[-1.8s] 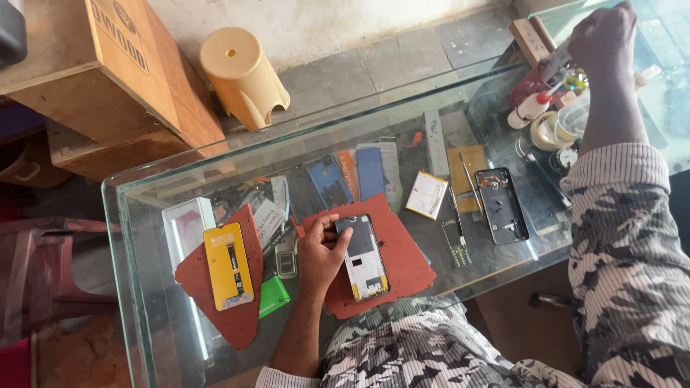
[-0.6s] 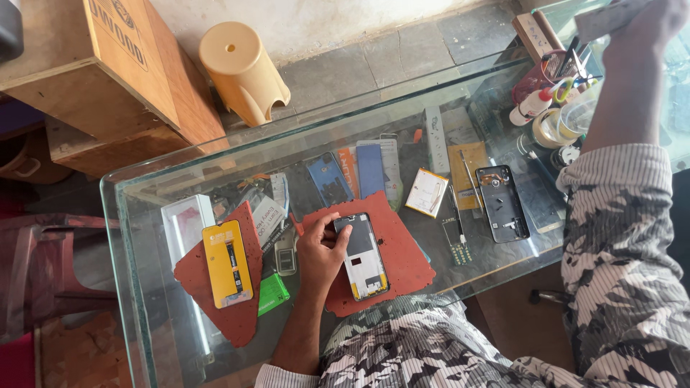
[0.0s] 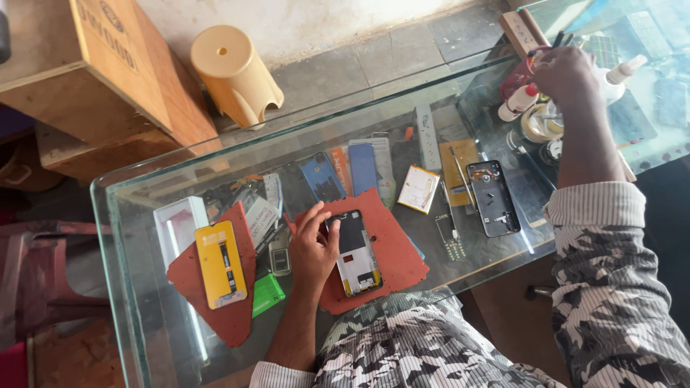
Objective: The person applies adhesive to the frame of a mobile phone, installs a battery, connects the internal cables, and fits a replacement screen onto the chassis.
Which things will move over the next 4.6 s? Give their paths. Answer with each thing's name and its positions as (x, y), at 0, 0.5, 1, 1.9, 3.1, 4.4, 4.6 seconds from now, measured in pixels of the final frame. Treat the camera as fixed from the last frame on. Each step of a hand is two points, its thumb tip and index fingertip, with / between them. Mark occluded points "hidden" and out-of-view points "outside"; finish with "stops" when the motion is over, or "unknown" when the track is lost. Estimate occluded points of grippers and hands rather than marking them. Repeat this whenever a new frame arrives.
black and silver adhesive tube: hidden hidden hidden hidden (648, 44) (604, 63) (596, 73)
right hand: (541, 68)/(547, 63) (574, 55)/(580, 50) (587, 29)/(578, 26) (529, 69)/(522, 72) (574, 15)/(587, 15) (538, 77)/(544, 63) (534, 81)/(540, 59)

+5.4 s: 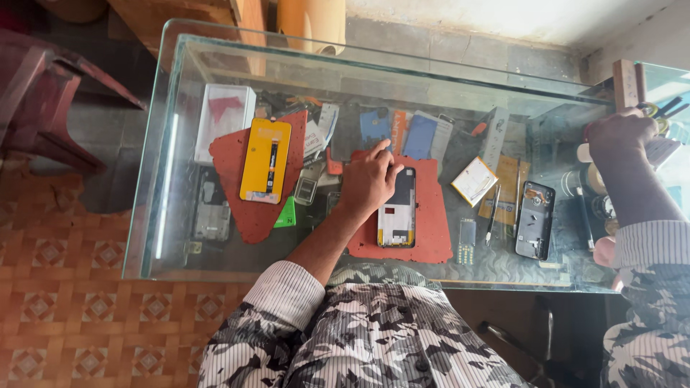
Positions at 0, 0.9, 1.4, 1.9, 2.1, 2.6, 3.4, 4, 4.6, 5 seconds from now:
black and silver adhesive tube: (655, 152) (443, 173) (507, 150) (546, 145) (536, 145) (510, 163) (427, 188) (438, 191) (448, 207) (445, 203)
white bottle with red cap: (586, 152) (586, 152) (586, 152) (608, 147) (606, 149) (610, 156) stops
left hand: (401, 166)/(387, 166) (416, 173)/(402, 153) (504, 169)/(509, 139) (552, 155)/(552, 133) (543, 153)/(541, 131) (517, 158)/(512, 143) (435, 187)/(429, 186) (428, 172)/(428, 198) (454, 204)/(448, 204) (442, 189)/(440, 199)
right hand: (601, 145)/(605, 134) (430, 159)/(440, 146) (551, 144)/(566, 144) (589, 147)/(634, 132) (604, 144)/(619, 136) (579, 159)/(593, 160) (434, 199)/(449, 171) (439, 199)/(460, 172) (450, 194)/(452, 201) (459, 215)/(459, 185)

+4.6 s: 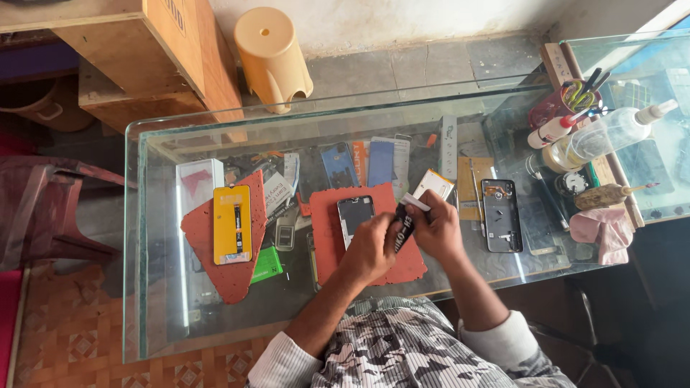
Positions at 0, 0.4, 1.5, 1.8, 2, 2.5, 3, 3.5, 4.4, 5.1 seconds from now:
black and silver adhesive tube: (403, 224) (395, 222) (404, 227) (452, 223) (482, 233) (495, 230) (491, 232) (491, 231) (470, 218) (438, 226)
small white tube cap: hidden hidden hidden hidden (453, 233) (467, 221) (464, 224) (464, 224) (442, 213) (409, 226)
white phone battery with yellow edges: (432, 190) (432, 190) (432, 190) (432, 190) (432, 190) (449, 186) (445, 187) (445, 185) (459, 190) (459, 190)
left hand: (399, 223)/(397, 223) (388, 210)/(393, 219) (400, 238)/(402, 231) (422, 221)/(412, 206) (439, 217)/(436, 187) (458, 216)/(455, 206) (449, 211)/(443, 202) (448, 203)/(442, 198) (440, 183)/(444, 185) (413, 226)/(406, 227)
right hand: (406, 210)/(411, 216) (410, 231)/(400, 204) (415, 220)/(427, 222) (456, 228)/(442, 230) (484, 231)/(467, 234) (514, 232)/(504, 242) (509, 233)/(499, 242) (509, 231)/(500, 241) (486, 218)/(470, 213) (445, 227)/(428, 219)

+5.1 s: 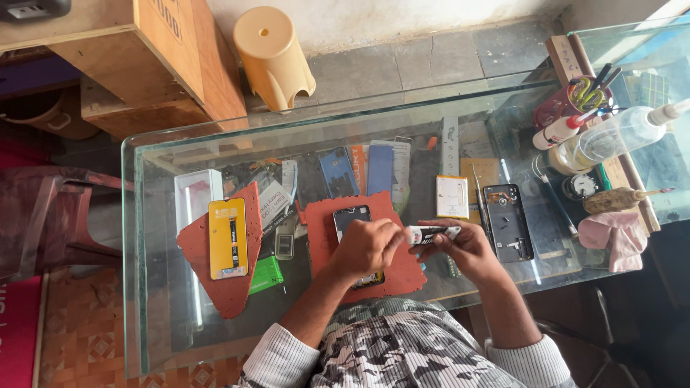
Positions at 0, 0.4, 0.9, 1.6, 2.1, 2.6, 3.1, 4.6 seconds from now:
black and silver adhesive tube: (430, 234) (475, 223) (453, 217) (387, 216) (377, 221) stops
small white tube cap: (401, 235) (416, 225) (434, 214) stops
left hand: (405, 235)/(398, 235) (401, 194)/(387, 221) (381, 217)/(346, 193) (350, 224)/(341, 221) stops
right hand: (438, 236)/(421, 227) (483, 227)/(474, 209) (464, 220)/(448, 208) (386, 224)/(381, 206) (379, 228)/(370, 205) stops

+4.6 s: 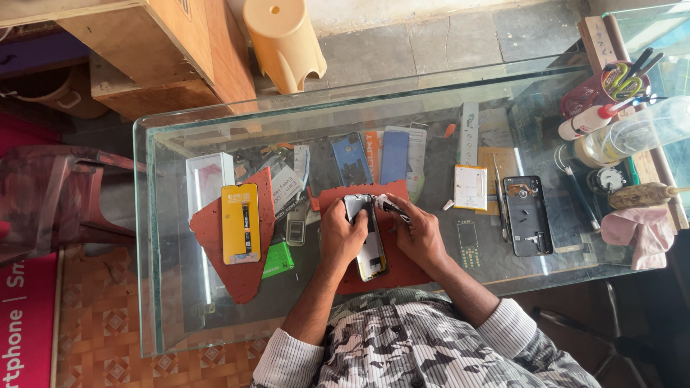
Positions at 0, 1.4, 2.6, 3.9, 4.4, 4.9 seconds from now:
phone chassis frame: (365, 237) (361, 226) stops
left hand: (363, 211)/(358, 211) (348, 196)/(346, 178) stops
right hand: (395, 215)/(389, 193) (402, 206)/(401, 200) (387, 209)/(388, 195) (387, 214)/(390, 203) (389, 217)/(392, 206) (391, 221)/(393, 211)

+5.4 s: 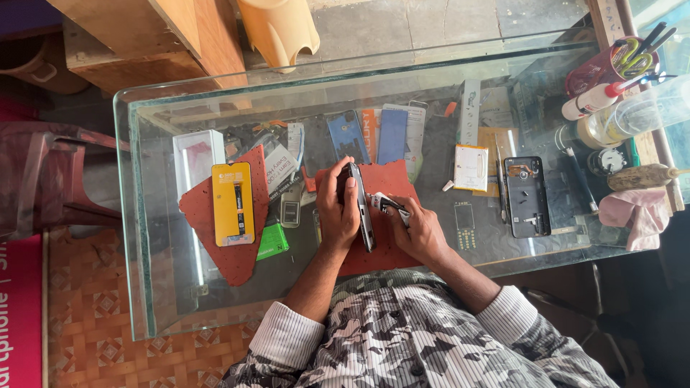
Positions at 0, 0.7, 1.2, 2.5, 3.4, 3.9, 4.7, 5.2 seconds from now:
phone chassis frame: (361, 207) (361, 207) (361, 208) (361, 208) (361, 207) (360, 205) (360, 196) (357, 178)
black and silver adhesive tube: (389, 206) (391, 214) (393, 219) (396, 229) (399, 236) (401, 238) (423, 218) (394, 210)
left hand: (350, 179)/(348, 160) (351, 180)/(348, 159) (352, 180)/(349, 160) (351, 180)/(348, 160) (352, 179)/(349, 160) (351, 178)/(349, 158) (358, 180)/(343, 145) (352, 158)/(342, 129)
right hand: (390, 210)/(392, 200) (393, 218)/(393, 205) (394, 222)/(394, 209) (398, 234)/(397, 220) (401, 241)/(401, 227) (402, 243)/(403, 230) (420, 218)/(413, 207) (393, 210)/(395, 200)

